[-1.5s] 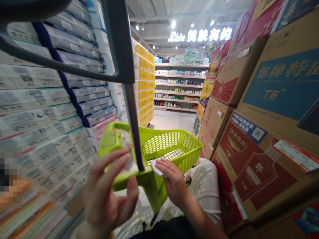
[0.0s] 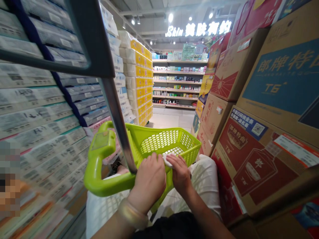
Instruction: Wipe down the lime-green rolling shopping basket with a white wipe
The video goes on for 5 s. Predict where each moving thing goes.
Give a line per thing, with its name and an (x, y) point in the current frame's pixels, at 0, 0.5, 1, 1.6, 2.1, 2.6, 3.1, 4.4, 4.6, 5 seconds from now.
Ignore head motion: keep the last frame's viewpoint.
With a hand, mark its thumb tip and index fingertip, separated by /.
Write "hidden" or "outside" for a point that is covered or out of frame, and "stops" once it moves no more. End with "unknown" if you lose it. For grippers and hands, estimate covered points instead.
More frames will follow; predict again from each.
white wipe: (168, 159) (172, 158) (163, 164) (171, 160) (173, 159) (162, 164) (165, 165) (166, 163) (166, 164) (172, 161)
left hand: (159, 170)/(160, 162) (158, 172)/(157, 172) (157, 173)/(156, 174) (157, 173)/(156, 173) (156, 173)/(155, 174) (156, 175)/(156, 175) (155, 174)/(154, 175) (151, 173)/(149, 175) (154, 171)/(149, 172) (157, 170)/(157, 169)
right hand: (174, 166)/(164, 159) (175, 165)/(166, 159) (170, 170)/(161, 162) (174, 168)/(165, 160) (175, 168)/(167, 159) (170, 171)/(161, 162) (172, 172)/(163, 163) (170, 170)/(161, 161) (171, 170)/(162, 162) (174, 168)/(167, 160)

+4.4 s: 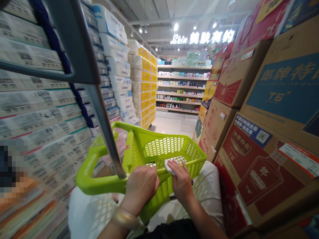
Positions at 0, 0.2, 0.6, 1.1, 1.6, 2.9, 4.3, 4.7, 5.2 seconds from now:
lime-green rolling shopping basket: (151, 158) (151, 156) (150, 155) (148, 156) (148, 157) (146, 157) (143, 160) stops
white wipe: (169, 166) (169, 167) (175, 165) (173, 166) (172, 167) (184, 165) (192, 165) (194, 165) (189, 166)
left hand: (154, 176)/(153, 177) (158, 174)/(153, 174) (161, 173)/(160, 172) (158, 172)/(157, 174) (159, 174)/(157, 175) (156, 174)/(154, 176) (168, 178)/(165, 173) stops
right hand: (174, 174)/(165, 164) (174, 174)/(165, 165) (177, 173)/(170, 164) (178, 174)/(170, 164) (178, 176)/(169, 166) (189, 171)/(181, 162) (194, 172)/(188, 162) (198, 172)/(191, 163) (193, 174)/(185, 165)

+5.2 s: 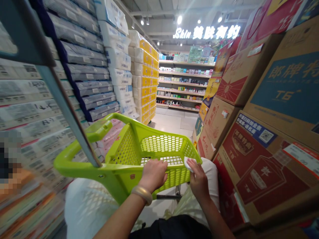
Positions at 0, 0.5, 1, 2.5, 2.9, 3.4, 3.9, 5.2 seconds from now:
lime-green rolling shopping basket: (142, 156) (142, 157) (141, 157) (140, 157) (140, 157) (140, 157) (141, 155) (154, 142)
white wipe: (188, 163) (184, 166) (178, 166) (178, 166) (192, 164) (194, 163) (191, 163) (182, 168)
left hand: (167, 174)/(164, 170) (166, 174)/(164, 171) (165, 174)/(164, 172) (165, 175)/(164, 173) (165, 175)/(163, 173) (165, 175)/(163, 173) (168, 172)/(163, 171) (167, 172)/(172, 156)
right hand: (192, 171)/(185, 162) (189, 173)/(181, 164) (183, 174)/(175, 165) (184, 174)/(176, 164) (194, 171)/(188, 162) (196, 171)/(189, 161) (194, 170)/(187, 162) (187, 177)/(179, 165)

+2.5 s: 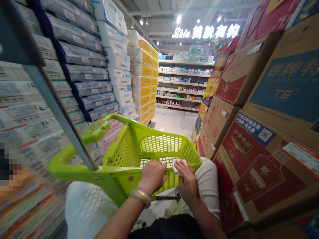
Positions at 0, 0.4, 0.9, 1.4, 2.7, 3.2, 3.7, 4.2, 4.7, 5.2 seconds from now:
lime-green rolling shopping basket: (140, 157) (140, 157) (140, 157) (141, 155) (153, 142) (157, 143) stops
white wipe: (177, 166) (192, 163) (194, 163) (191, 163) (182, 168) (168, 176) (178, 170) (176, 172) (165, 179) (183, 170)
left hand: (165, 175)/(163, 172) (165, 175)/(163, 173) (165, 175)/(163, 173) (168, 171)/(163, 171) (166, 172)/(172, 156) (164, 177)/(167, 160) (164, 177)/(164, 164) (163, 182)/(162, 167) (161, 181)/(162, 166) (167, 184)/(169, 172)
right hand: (184, 173)/(176, 164) (194, 171)/(188, 161) (196, 170)/(189, 161) (194, 170)/(187, 162) (187, 176)/(179, 165) (174, 183)/(164, 176) (182, 179)/(172, 171) (181, 179)/(171, 172) (174, 184)/(164, 177) (187, 179)/(177, 171)

